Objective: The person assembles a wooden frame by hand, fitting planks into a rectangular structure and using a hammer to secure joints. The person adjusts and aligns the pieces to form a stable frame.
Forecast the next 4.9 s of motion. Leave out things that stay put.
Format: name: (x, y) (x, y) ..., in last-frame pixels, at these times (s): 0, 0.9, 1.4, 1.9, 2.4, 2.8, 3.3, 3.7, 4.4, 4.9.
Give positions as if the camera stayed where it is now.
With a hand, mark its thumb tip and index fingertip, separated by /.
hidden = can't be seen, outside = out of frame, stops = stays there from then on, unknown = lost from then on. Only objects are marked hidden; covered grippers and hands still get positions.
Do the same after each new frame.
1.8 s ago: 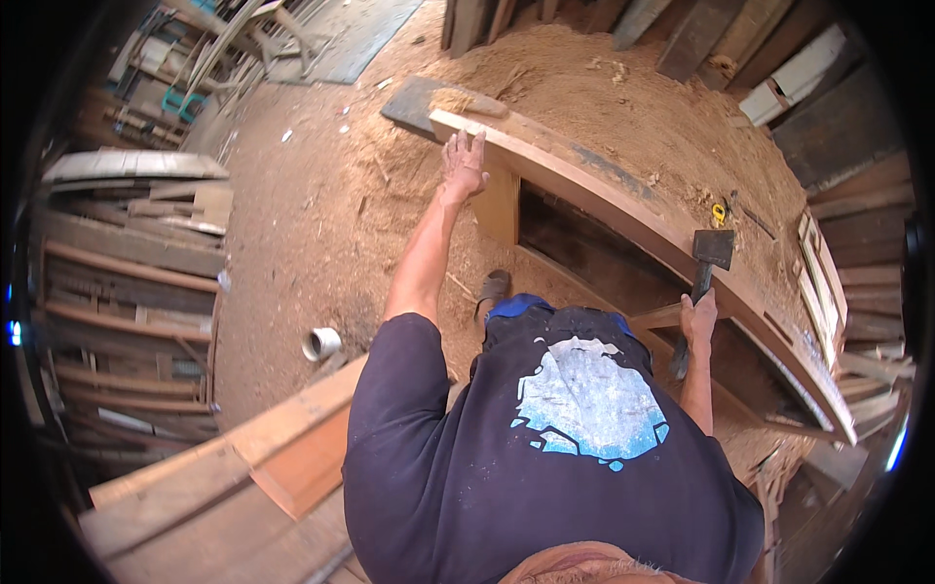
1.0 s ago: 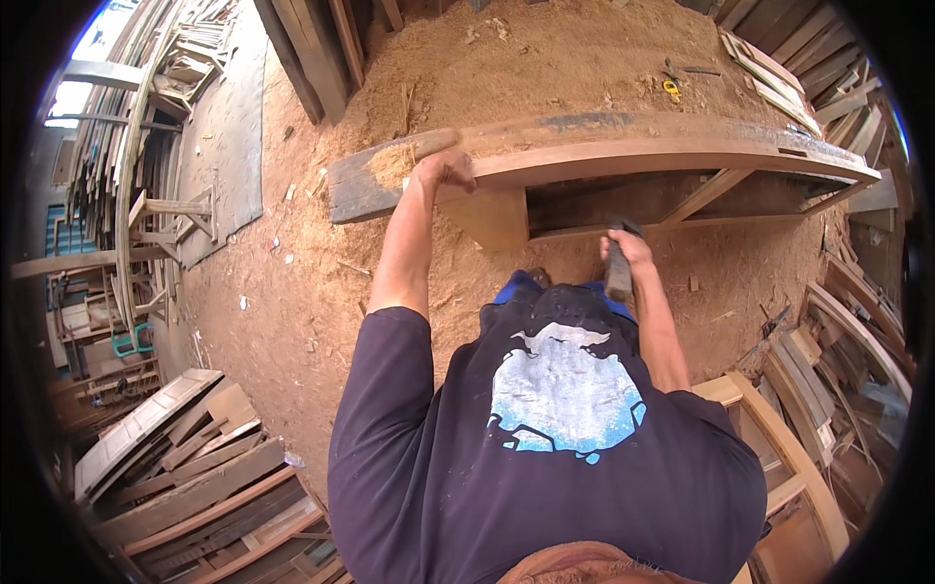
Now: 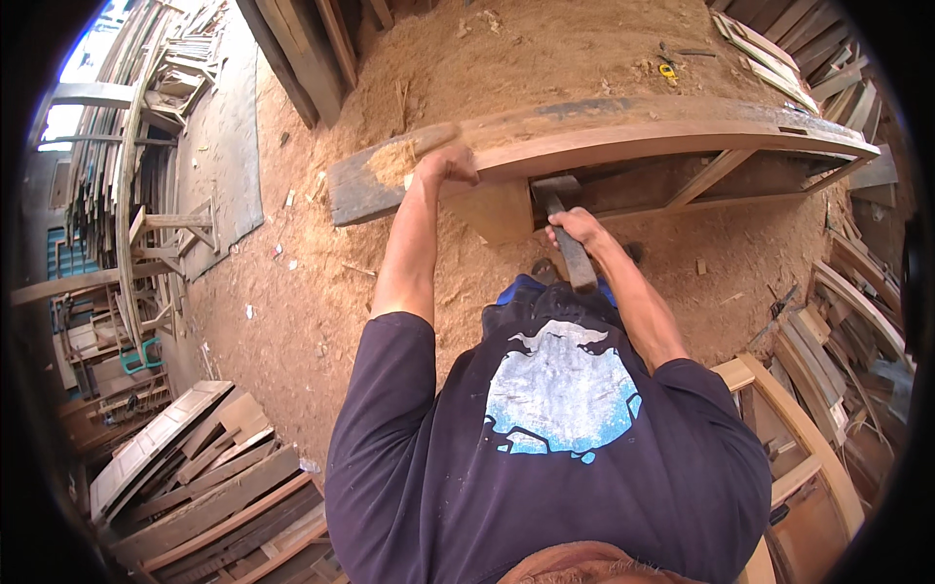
wooden door frame: (710, 175) (718, 177) (724, 180) (719, 172) (735, 173) (739, 172) (736, 172) (735, 171) (735, 173) (726, 159)
dark metal hatchet: (564, 229) (610, 161) (626, 155) (659, 241) (672, 241) (708, 191) (712, 205) (740, 259) (780, 167) (771, 167)
left hand: (471, 182)/(463, 175) (465, 178)/(454, 173) (464, 183)/(459, 170) (456, 178)/(454, 164) (626, 145)/(612, 118) (670, 149)/(657, 127) (661, 149)/(651, 128) (672, 148)/(657, 122) (731, 144)/(719, 130) (721, 141)/(713, 128)
right hand: (550, 218)/(549, 229) (609, 179)/(621, 170) (629, 181)/(640, 173) (658, 270)/(664, 260) (672, 270)/(675, 271) (712, 215)/(711, 212) (715, 217)/(713, 218) (735, 250)/(734, 255) (779, 151)/(774, 159) (770, 158)/(765, 165)

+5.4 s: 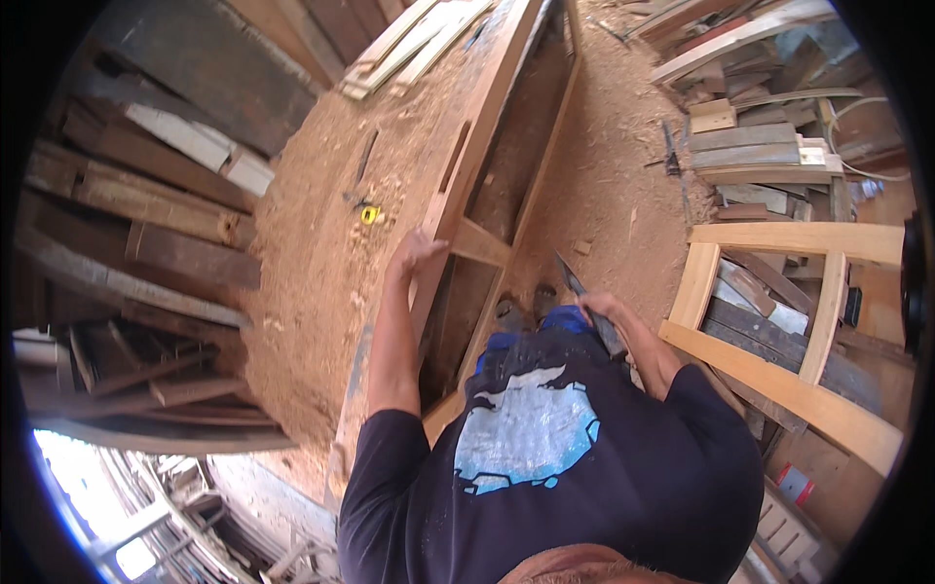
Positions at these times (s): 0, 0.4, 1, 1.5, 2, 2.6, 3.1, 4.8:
wooden door frame: (479, 244) (489, 241) (497, 232) (511, 220) (516, 204) (520, 197) (528, 195) (496, 247)
dark metal hatchet: (589, 304) (623, 333) (653, 259) (599, 114) (531, 43) (529, 69) (634, 172) (614, 124)
left hand: (446, 242)/(437, 232) (444, 247)/(436, 234) (436, 200)/(407, 192) (477, 118)/(455, 114) (492, 130)/(468, 124) (492, 128)/(467, 123) (490, 127)/(458, 112) (602, 315)/(601, 317)
right hand: (574, 301)/(583, 313) (620, 311)/(617, 318) (661, 238)/(661, 245) (621, 76)/(625, 88) (547, 1)/(552, 11) (544, 22)/(547, 33) (630, 131)/(634, 137) (460, 195)/(418, 181)

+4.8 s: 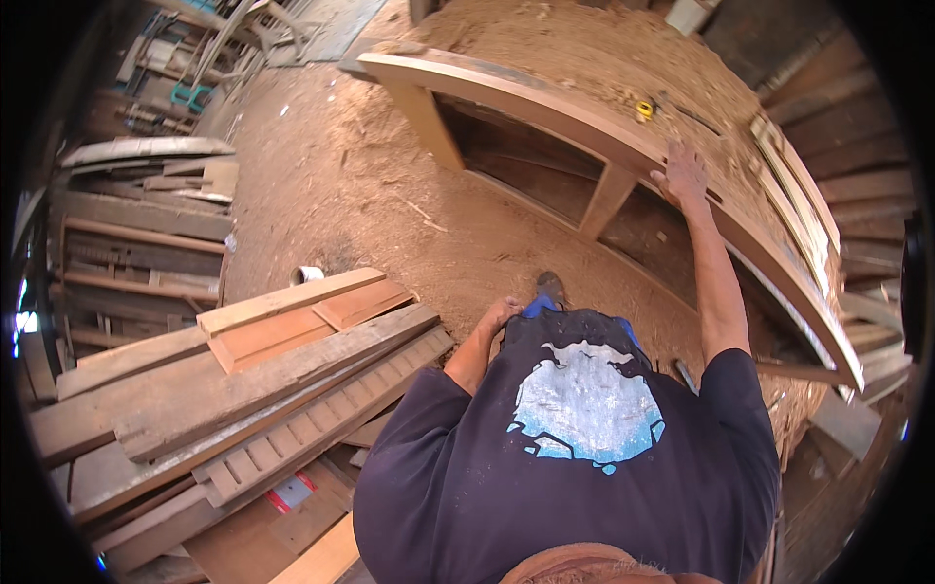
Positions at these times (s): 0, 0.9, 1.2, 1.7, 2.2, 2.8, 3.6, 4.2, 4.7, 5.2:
wooden door frame: (608, 200) (596, 241) (573, 257) (575, 256) (575, 255) (575, 258) (614, 216) (609, 204) (619, 198) (613, 204)
left hand: (523, 307)/(520, 307) (543, 266)/(539, 259) (538, 266)/(545, 267) (540, 273)/(547, 275) (541, 273)/(547, 274) (546, 274)/(546, 274) (589, 201)/(573, 204) (514, 340)/(510, 343) (530, 306)/(524, 305) (513, 300)/(509, 304)
right hand: (658, 174)/(672, 139) (609, 248)/(621, 229) (564, 311)/(579, 275) (562, 315)/(577, 276) (562, 310)/(575, 274) (567, 314)/(576, 275) (617, 217)/(614, 199) (638, 162)/(656, 141) (650, 155)/(665, 131) (643, 167)/(663, 141)

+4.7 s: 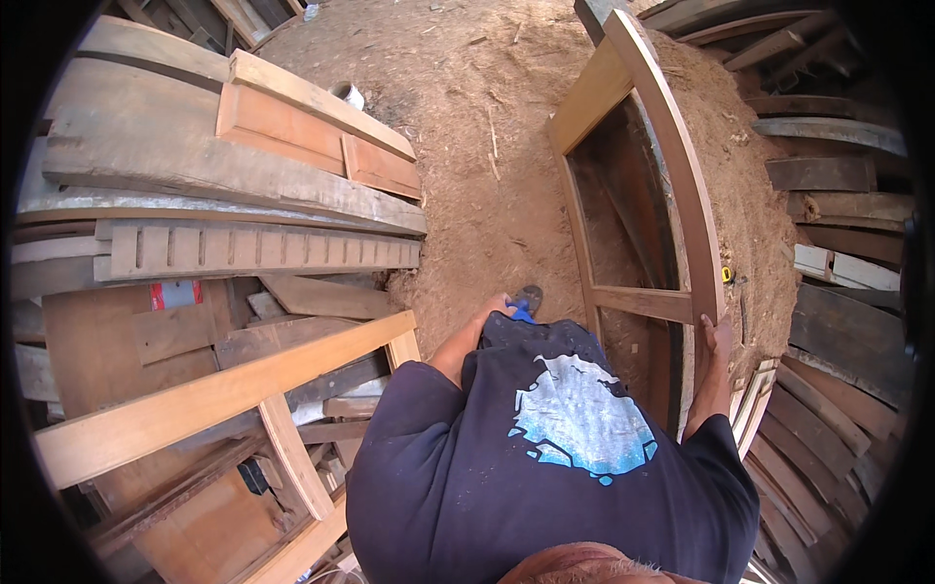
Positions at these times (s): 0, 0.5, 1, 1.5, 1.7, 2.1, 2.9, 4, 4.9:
wooden door frame: (643, 302) (639, 304) (638, 299) (639, 308) (642, 304) (642, 299) (642, 299) (642, 299) (661, 315)
left hand: (516, 308)/(509, 300) (511, 293)/(502, 290) (547, 269)/(540, 265) (518, 230)/(512, 230) (494, 214)/(486, 212) (579, 206)/(575, 201) (582, 329)/(580, 322) (605, 313)/(598, 303) (700, 304)/(718, 276)
right hand: (704, 315)/(726, 312) (696, 319)/(721, 319) (693, 316)/(711, 321) (692, 324)/(718, 331) (683, 309)/(708, 320) (584, 341)/(582, 349) (566, 436)/(558, 438) (594, 406)/(587, 407) (628, 414)/(622, 416)

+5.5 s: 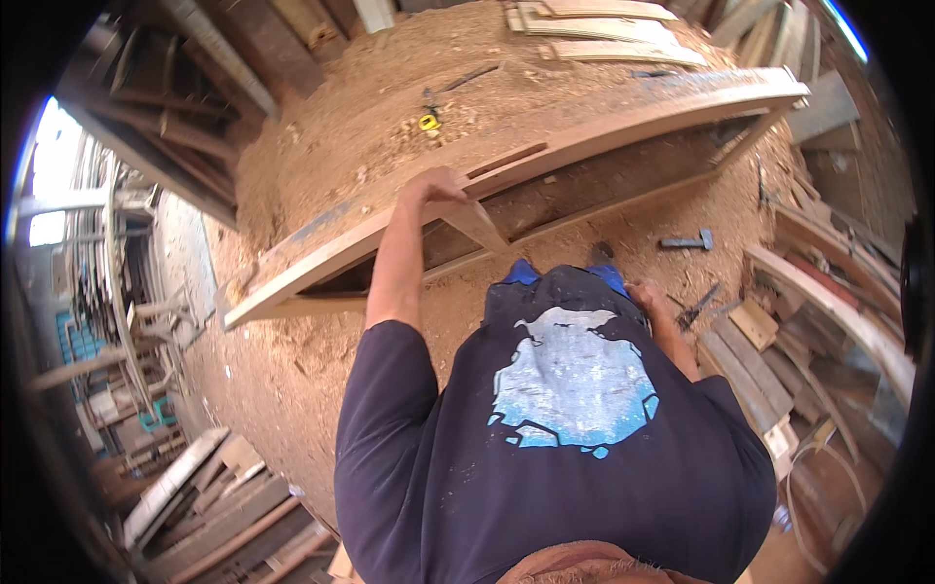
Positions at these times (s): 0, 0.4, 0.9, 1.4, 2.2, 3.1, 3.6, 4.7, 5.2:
wooden door frame: (475, 223) (479, 226) (477, 228) (485, 237) (521, 228) (532, 233) stops
left hand: (470, 206)/(458, 191) (456, 200)/(446, 193) (458, 202)/(453, 194) (472, 224)/(463, 214) (479, 249)/(476, 235) (485, 261)/(484, 240) (493, 268)/(491, 243) stops
right hand: (626, 285)/(631, 289) (609, 276)/(613, 278) (610, 274)/(615, 278) (612, 222)/(619, 219) (607, 143)/(611, 139) (606, 157)/(615, 160) stops

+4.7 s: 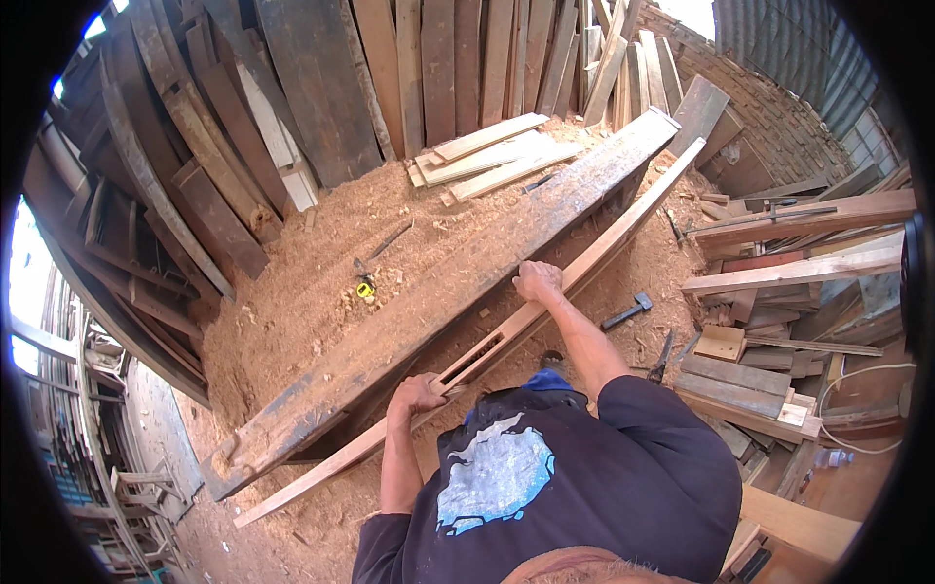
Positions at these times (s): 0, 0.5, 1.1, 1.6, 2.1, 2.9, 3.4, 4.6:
left hand: (446, 402)/(440, 381) (448, 405)/(442, 381) (447, 404)/(443, 383) (452, 406)/(445, 384) (452, 406)/(445, 383) (450, 404)/(443, 381) (451, 405)/(446, 383) (458, 358)/(436, 329)

